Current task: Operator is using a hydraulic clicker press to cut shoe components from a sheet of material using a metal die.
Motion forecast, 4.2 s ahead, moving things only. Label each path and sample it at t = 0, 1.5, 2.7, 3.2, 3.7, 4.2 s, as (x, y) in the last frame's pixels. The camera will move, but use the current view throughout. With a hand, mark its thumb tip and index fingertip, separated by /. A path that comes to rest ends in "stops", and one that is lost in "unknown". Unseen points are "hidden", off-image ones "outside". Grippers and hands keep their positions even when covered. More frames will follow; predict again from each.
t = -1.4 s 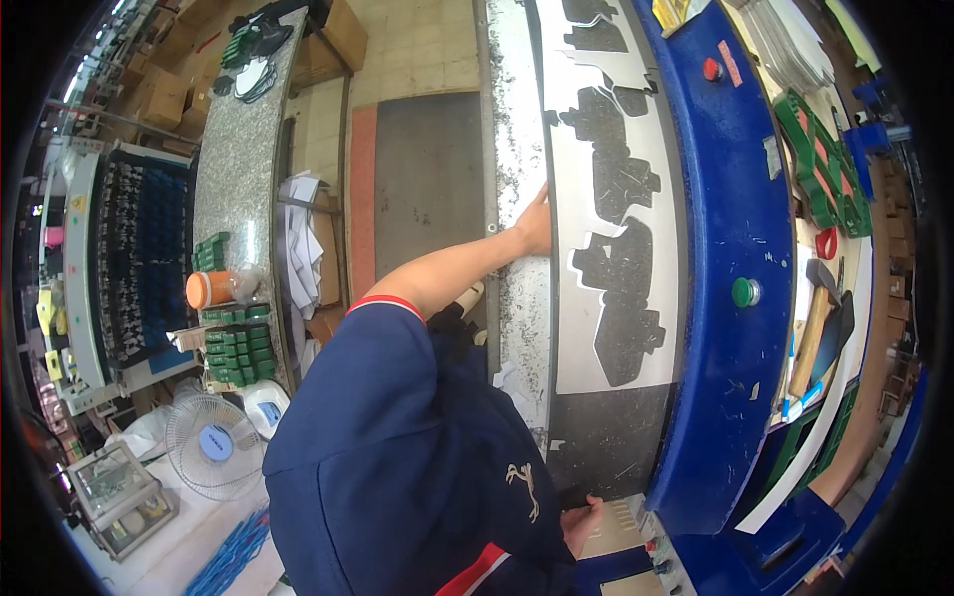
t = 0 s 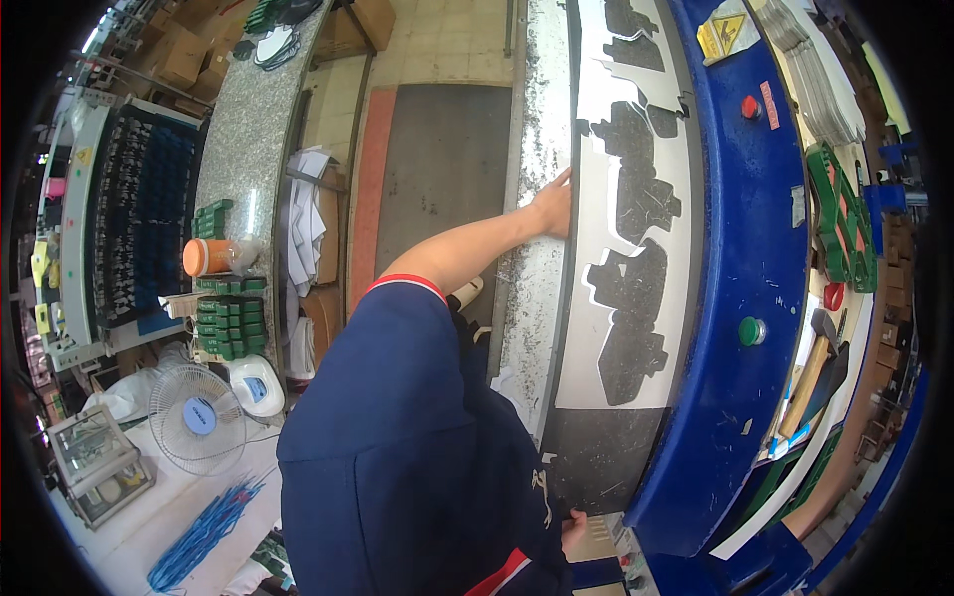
long white cardboard strip: (835, 399) (835, 399) (835, 399) (824, 429) hidden (524, 179)
dark cutting board: (629, 283) (629, 286) (610, 261) (622, 227) (639, 253) (633, 274)
right hand: (577, 510)/(575, 495) (573, 508)/(572, 494) (548, 491)/(548, 481) (548, 489)/(548, 479) (554, 499)/(555, 487) (569, 507)/(569, 491)

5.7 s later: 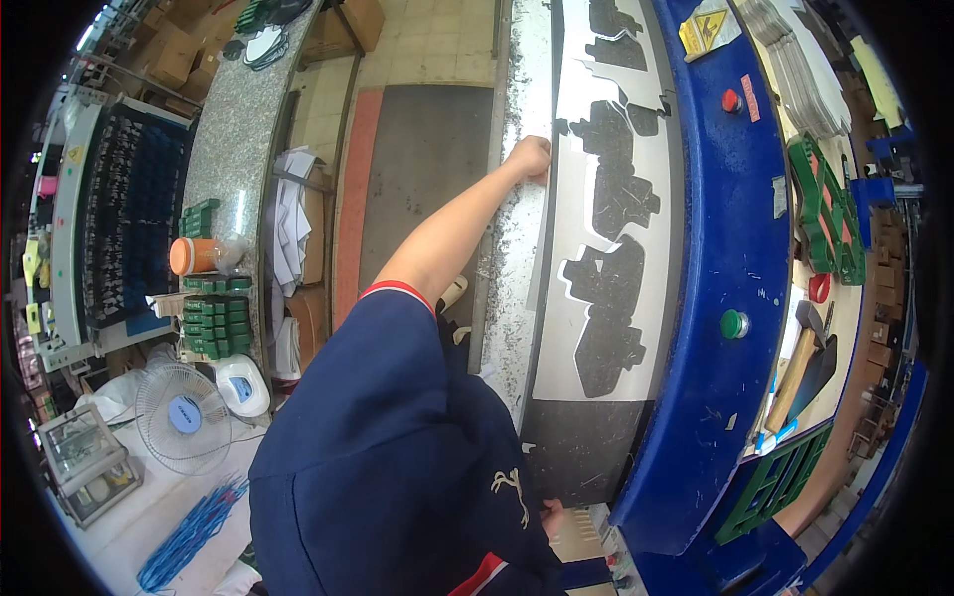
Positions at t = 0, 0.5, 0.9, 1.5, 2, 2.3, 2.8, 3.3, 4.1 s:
dark cutting board: (611, 274) (607, 273) (607, 271) (612, 273) (609, 272) (609, 272) (605, 274) (596, 275) (594, 236)
left hand: (544, 161)/(550, 158) (548, 160)/(553, 165) (545, 172)/(550, 168) (546, 174)/(549, 170) (543, 172)/(549, 167) (543, 165)/(547, 166) (538, 153)/(537, 165) (543, 195)/(531, 196) (541, 189)/(523, 174)
right hand: (549, 498)/(550, 482) (547, 498)/(546, 481) (548, 499)/(549, 481) (548, 498)/(550, 480) (546, 495)/(548, 479) (546, 495)/(545, 477) (541, 492)/(541, 475) (540, 474)/(539, 463) (586, 537)/(572, 529)

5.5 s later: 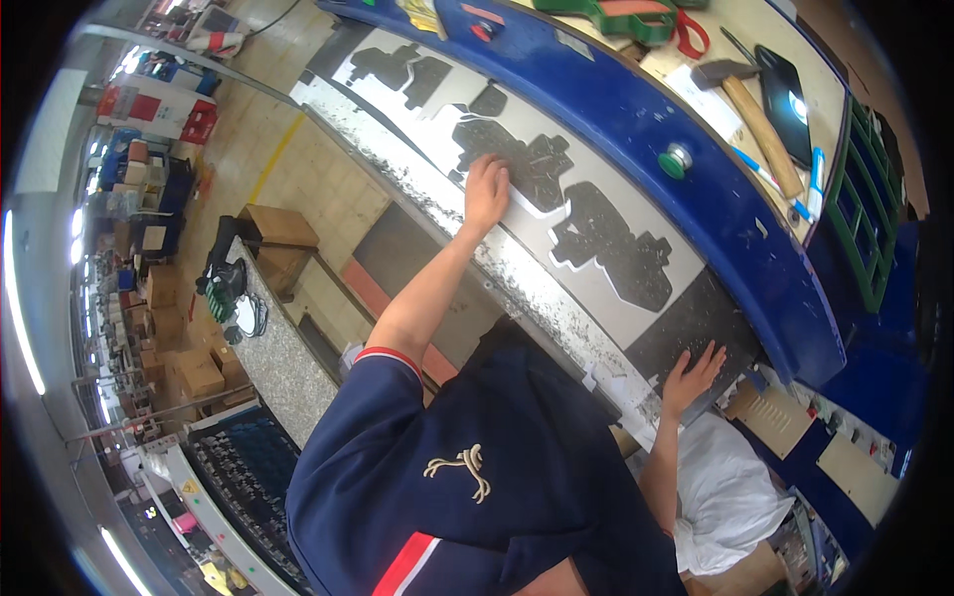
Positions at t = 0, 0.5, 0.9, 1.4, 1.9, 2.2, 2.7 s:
left hand: (504, 171)/(504, 162) (430, 170)/(436, 123) (448, 168)/(450, 124) (414, 169)/(413, 151) (406, 130)/(407, 136) (406, 121)/(402, 129) (394, 115)/(395, 126)
right hand: (691, 351)/(715, 340) (653, 311)/(661, 306) (499, 214)/(506, 201) (484, 237)/(485, 220) (499, 203)/(511, 207) (496, 186)/(514, 190) (494, 190)/(509, 192)

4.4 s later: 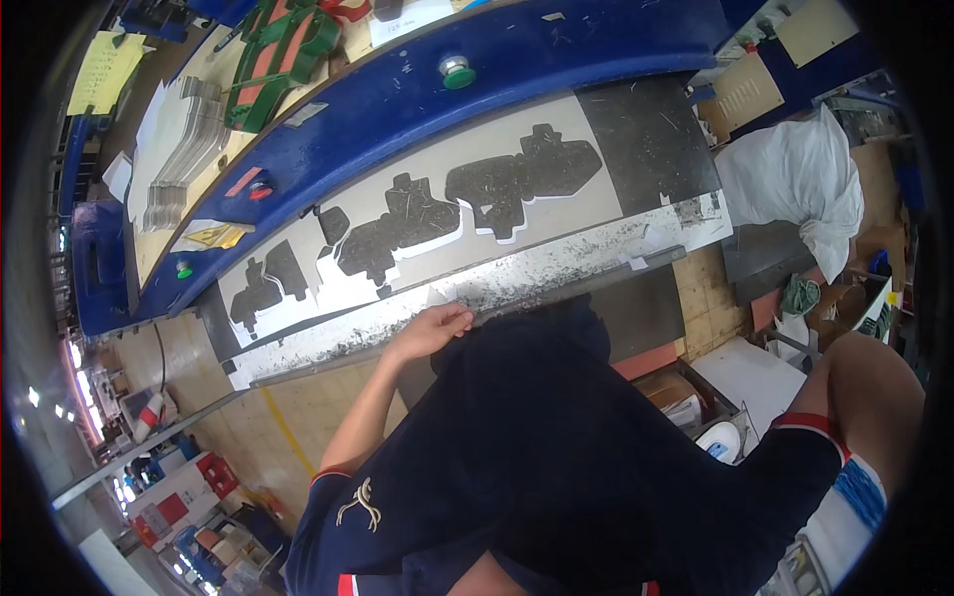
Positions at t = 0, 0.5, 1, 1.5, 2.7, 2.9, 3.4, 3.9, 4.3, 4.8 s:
large grey sheet with cut-outs: (432, 209) (432, 209) (432, 209) (403, 228) (408, 230) (402, 226) (401, 229) (428, 234) (441, 239) (380, 234)
left hand: (468, 315)/(470, 322) (495, 309)/(497, 308) (443, 281)/(426, 255) (331, 260)/(296, 262) (343, 316)/(321, 295) (336, 305)/(325, 256) (351, 312)/(325, 271) (383, 273)/(373, 286) (399, 288)/(388, 297) (272, 318)/(257, 326)

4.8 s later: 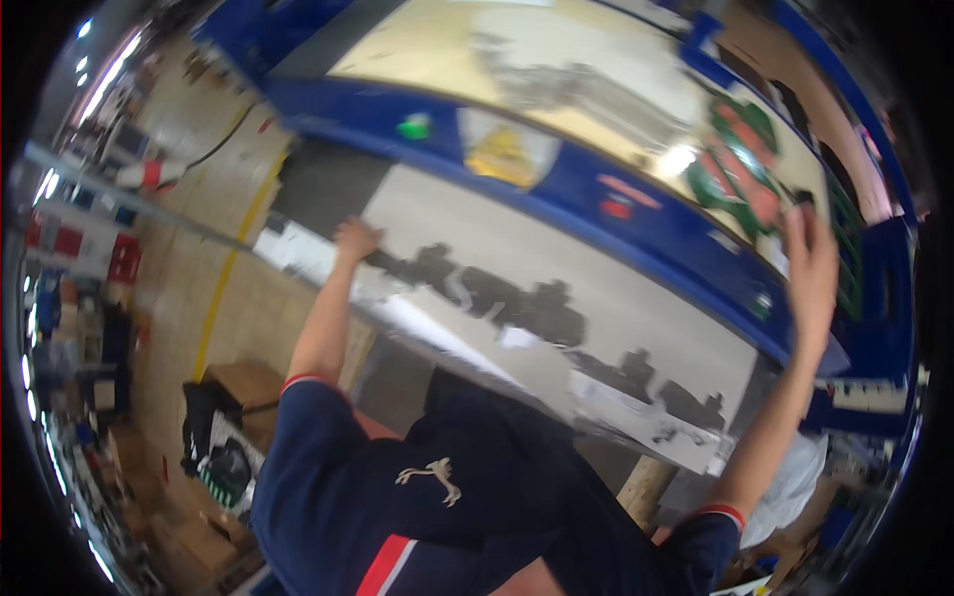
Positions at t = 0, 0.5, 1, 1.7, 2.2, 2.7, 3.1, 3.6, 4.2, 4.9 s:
green cutting die with orange foam: (741, 164) (787, 203) (825, 179) (316, 204) (333, 167) (342, 170) (335, 163) (323, 149) (302, 124) (302, 124)
large grey sheet with cut-outs: (559, 291) (486, 279) (496, 280) (377, 216) (377, 200) stops
left hand: (377, 230)/(352, 217) (412, 216)/(398, 219) (408, 200)/(404, 200) (344, 185)/(336, 189) (328, 206)/(329, 171) (341, 206)/(340, 173) (342, 202)/(341, 170) (340, 205)/(340, 171) (336, 207)/(333, 182) (380, 240)/(376, 227)
right hand: (794, 220)/(802, 212) (783, 168)/(820, 181) (836, 149)/(833, 163) (369, 252)/(381, 191) (371, 210)/(361, 163) (410, 238)/(435, 208) (413, 235)/(437, 206) (413, 240)/(438, 206) (435, 235)/(460, 210) (709, 263)/(700, 262)

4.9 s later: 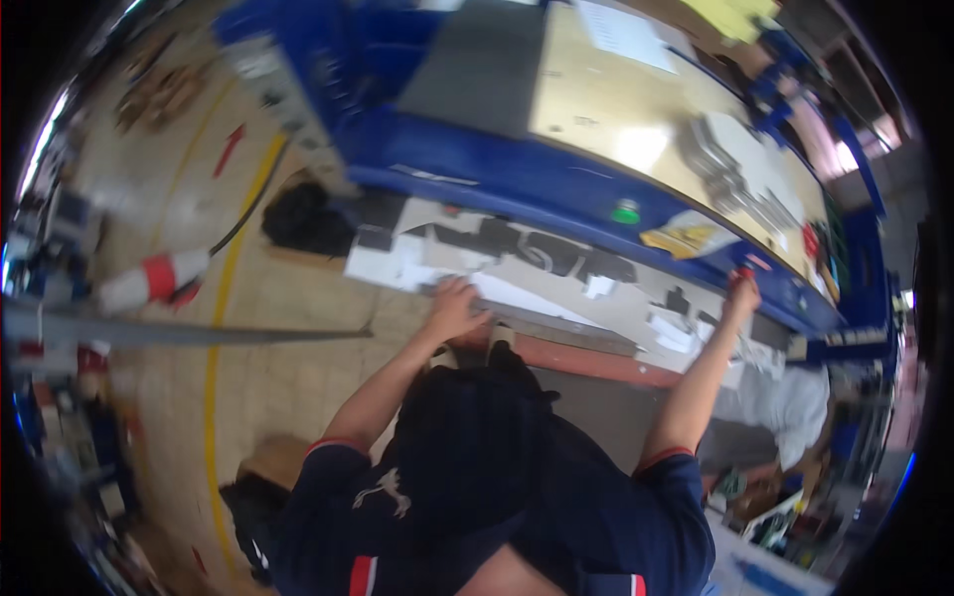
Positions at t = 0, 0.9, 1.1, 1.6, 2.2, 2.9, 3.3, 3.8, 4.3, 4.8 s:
green cutting die with orange foam: (445, 209) (445, 209) (445, 209) (445, 209) (445, 209) (406, 281) (412, 282) (523, 290) (572, 282) (581, 280)
large grey sheet with cut-outs: (596, 291) (596, 291) (596, 291) (596, 291) (596, 291) (596, 291) (548, 313) (543, 307) (569, 326) (569, 326)
left hand: (481, 312)/(471, 299) (483, 312)/(476, 293) (478, 317)/(479, 295) (478, 314)/(477, 294) (423, 265)/(408, 256) (411, 307)/(396, 308) (412, 313)/(414, 302) (405, 318)/(394, 301) (488, 304)/(474, 266) (452, 301)/(452, 304)
right hand: (747, 263)/(738, 262) (564, 292)/(569, 289) (539, 331)/(551, 304) (540, 329)/(552, 306) (540, 350)/(543, 333) (419, 285)/(420, 239) (439, 275)/(437, 223) (553, 298)/(588, 250) (636, 290)/(610, 310) (608, 317)/(628, 286)

